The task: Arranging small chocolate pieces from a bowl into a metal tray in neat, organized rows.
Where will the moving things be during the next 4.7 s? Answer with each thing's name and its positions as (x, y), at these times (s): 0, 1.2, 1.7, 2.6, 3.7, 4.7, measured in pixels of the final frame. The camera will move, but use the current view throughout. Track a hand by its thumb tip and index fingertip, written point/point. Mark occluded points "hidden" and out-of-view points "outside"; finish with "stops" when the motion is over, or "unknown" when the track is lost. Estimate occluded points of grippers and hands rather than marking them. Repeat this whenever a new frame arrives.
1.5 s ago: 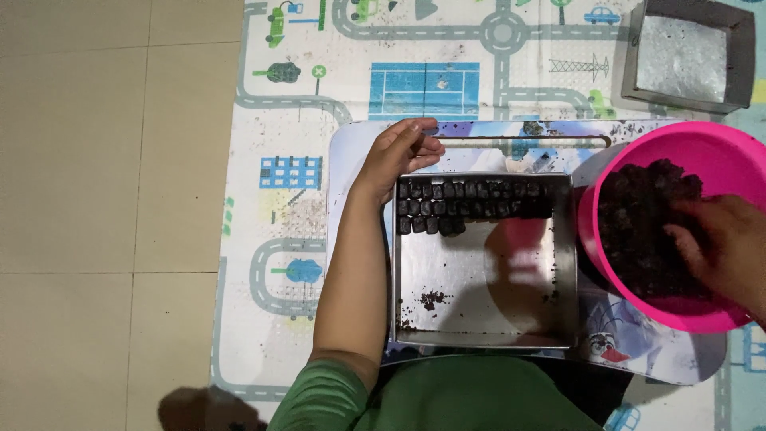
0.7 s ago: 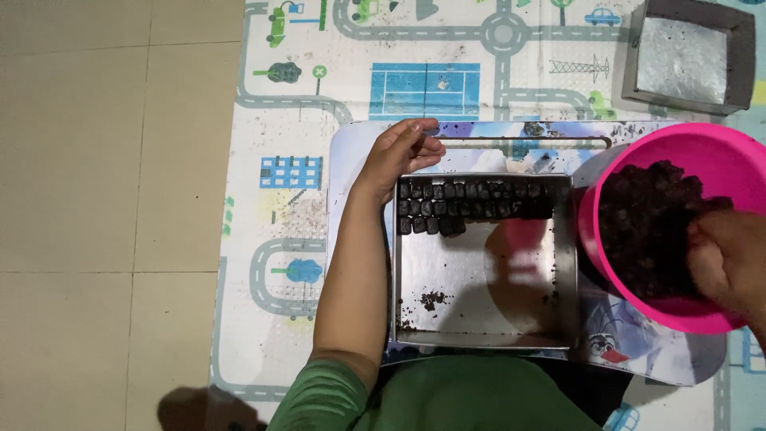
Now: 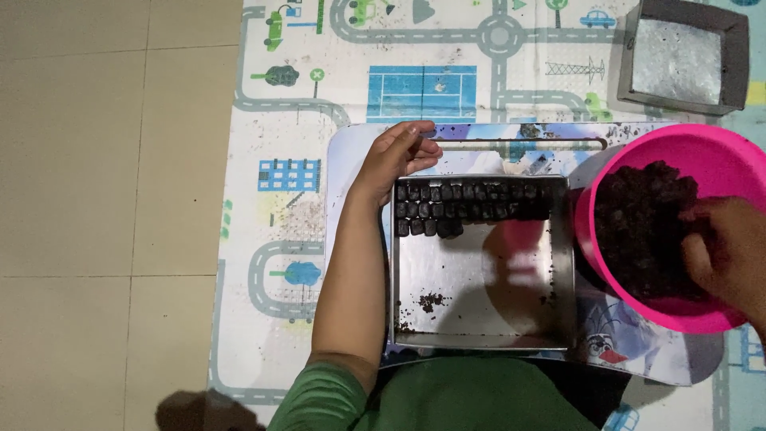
left hand: (415, 128)/(431, 126) (415, 127)/(431, 126) (417, 128)/(433, 127) (417, 128)/(433, 127) (418, 126)/(433, 124) (397, 110)/(432, 122)
right hand: (695, 242)/(692, 213) (719, 244)/(722, 227) (706, 244)/(708, 223) (737, 258)/(734, 266) (735, 253)/(731, 241) (413, 180)/(417, 160)

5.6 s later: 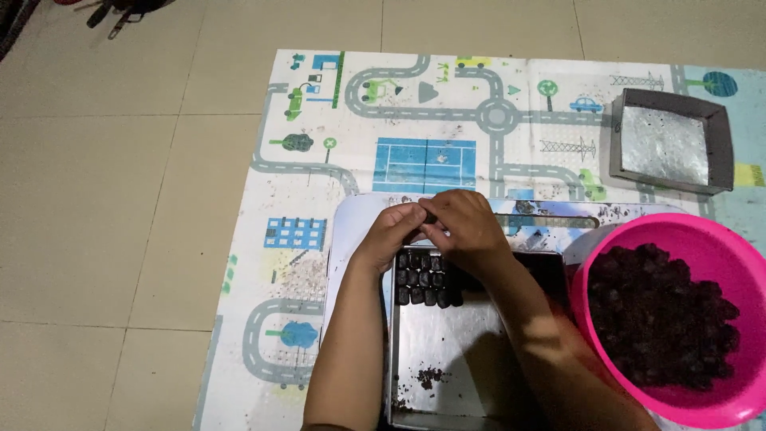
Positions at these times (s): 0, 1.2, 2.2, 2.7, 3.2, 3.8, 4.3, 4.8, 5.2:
right hand: (423, 224)/(421, 204) (422, 224)/(421, 207) (425, 225)/(416, 205) (423, 227)/(419, 211) (419, 228)/(425, 222) (419, 226)/(421, 213) (425, 220)/(429, 214) (420, 224)/(426, 216) (425, 221)/(423, 210)

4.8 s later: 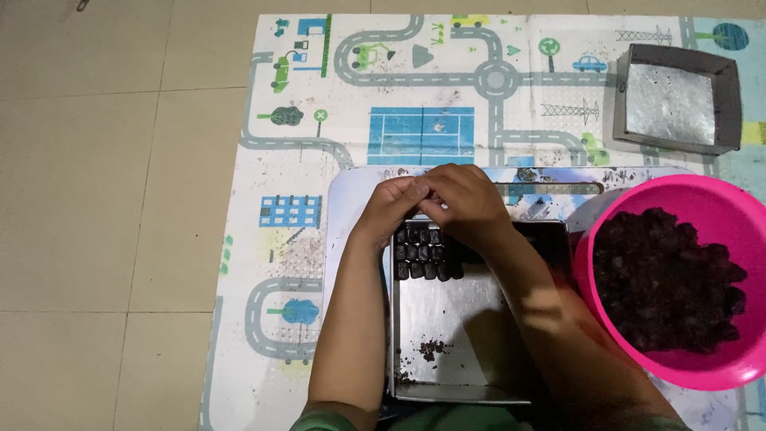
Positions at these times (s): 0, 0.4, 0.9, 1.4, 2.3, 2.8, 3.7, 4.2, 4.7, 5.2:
right hand: (418, 197)/(424, 189) (423, 193)/(420, 182) (421, 192)/(423, 186) (427, 189)/(421, 176) (417, 188)/(419, 177) (422, 189)/(416, 173) (423, 193)/(425, 182) (420, 187)/(416, 173) stops

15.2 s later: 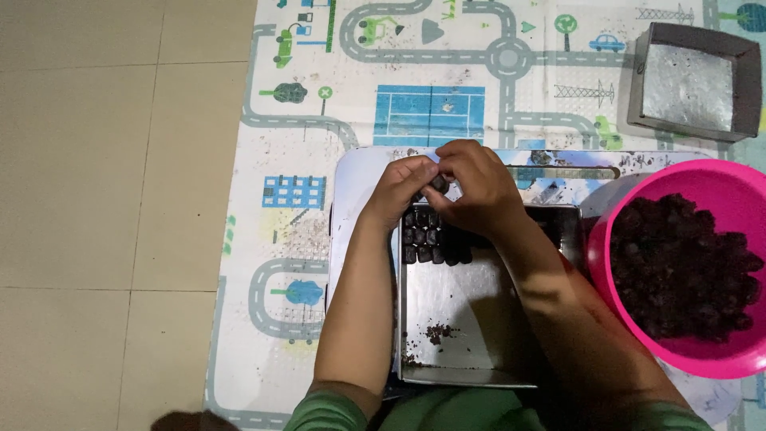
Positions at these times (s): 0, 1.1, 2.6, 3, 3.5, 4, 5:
right hand: (419, 178)/(438, 170) (420, 184)/(432, 161) (428, 167)/(431, 163) (434, 163)/(430, 160) (431, 167)/(434, 156) (432, 167)/(440, 164) (433, 185)/(425, 162)

